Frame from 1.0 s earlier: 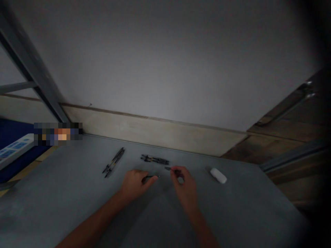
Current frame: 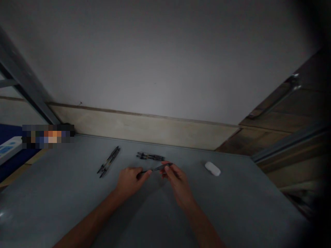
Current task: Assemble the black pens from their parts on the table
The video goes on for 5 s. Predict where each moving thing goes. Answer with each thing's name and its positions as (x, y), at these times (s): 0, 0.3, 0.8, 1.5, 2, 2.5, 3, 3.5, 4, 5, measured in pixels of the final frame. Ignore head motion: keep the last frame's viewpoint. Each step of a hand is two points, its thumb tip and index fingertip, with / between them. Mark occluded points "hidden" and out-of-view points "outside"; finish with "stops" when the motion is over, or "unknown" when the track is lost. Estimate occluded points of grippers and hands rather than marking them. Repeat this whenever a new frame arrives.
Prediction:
black retractable pen: (142, 173) (143, 173) (146, 174) (148, 177) (152, 179) stops
black pen grip section: (163, 167) (163, 166) (159, 171) (157, 176) hidden hidden hidden hidden hidden hidden
left hand: (148, 170)/(141, 181) (148, 170)/(142, 180) (148, 173)/(146, 179) (151, 180)/(149, 179) (152, 181)/(154, 179) (152, 182)/(152, 178) (151, 182)/(151, 177) (151, 181)/(148, 179) stops
right hand: (164, 164)/(161, 164) (164, 164)/(161, 163) (155, 170)/(154, 169) (152, 176)/(150, 174) (153, 171)/(157, 188) (154, 173)/(159, 186) (154, 174)/(159, 188) (153, 174)/(157, 187) (153, 173)/(158, 186) (154, 174)/(162, 188)

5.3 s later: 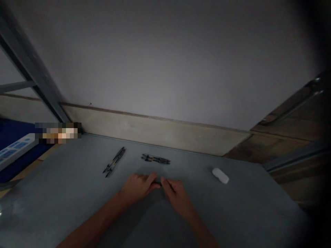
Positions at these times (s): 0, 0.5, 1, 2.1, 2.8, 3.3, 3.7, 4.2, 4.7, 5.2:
black retractable pen: (158, 183) (159, 178) (157, 174) (124, 160) (123, 159) (122, 160) (121, 160) (121, 161) (121, 161) (120, 164)
left hand: (156, 185)/(153, 180) (153, 179)/(154, 179) (151, 174)/(154, 172) (123, 158)/(124, 161) (124, 158)/(125, 158) (123, 157)/(124, 156) (122, 157)/(124, 157) (122, 157)/(124, 153) (127, 158)/(129, 154) (143, 166)/(148, 158)
right hand: (159, 177)/(168, 193) (161, 171)/(165, 187) (162, 171)/(163, 184) (162, 173)/(162, 185) (162, 173)/(162, 185) (161, 173)/(162, 185) (163, 173)/(162, 185) (162, 173)/(162, 186) (163, 174)/(161, 180) (160, 180)/(156, 163)

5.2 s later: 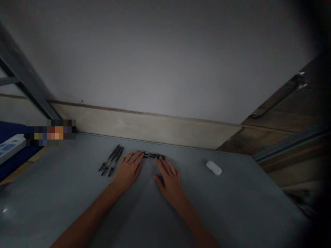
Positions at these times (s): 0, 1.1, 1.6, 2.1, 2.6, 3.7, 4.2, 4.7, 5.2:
black retractable pen: (152, 157) (149, 170) (150, 168) (148, 172) stops
left hand: (140, 162)/(145, 155) (139, 166)/(145, 166) (141, 162)/(141, 164) (145, 171)/(141, 171) (146, 174)/(149, 173) (148, 173)/(148, 176) stops
right hand: (157, 175)/(152, 159) (158, 171)/(154, 169) (159, 171)/(154, 172) (158, 173)/(153, 173) (157, 175)/(150, 173) (157, 178)/(150, 180) (155, 173)/(151, 175) stops

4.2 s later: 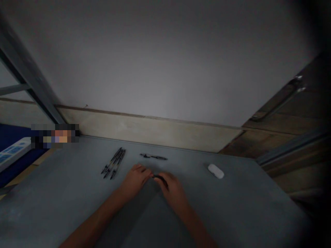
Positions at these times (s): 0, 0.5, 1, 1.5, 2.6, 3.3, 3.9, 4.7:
black retractable pen: (152, 176) (152, 176) (152, 176) (153, 176) (152, 177) (144, 175) (143, 175) (148, 175)
black pen grip section: (160, 178) (160, 175) (161, 175) (162, 174) (161, 173) (167, 169) (177, 163) (178, 161)
left hand: (150, 174)/(150, 177) (150, 174)/(150, 177) (150, 175)/(151, 179) (151, 176)/(152, 180) (152, 179)/(152, 178) (150, 173)/(144, 181) (149, 170)/(143, 181) (149, 174)/(151, 177)
right hand: (157, 176)/(153, 178) (157, 175)/(156, 179) (155, 178)/(154, 177) (156, 176)/(156, 175) (157, 177)/(153, 174) (168, 168)/(165, 170) (176, 163)/(174, 162) (164, 167)/(159, 166)

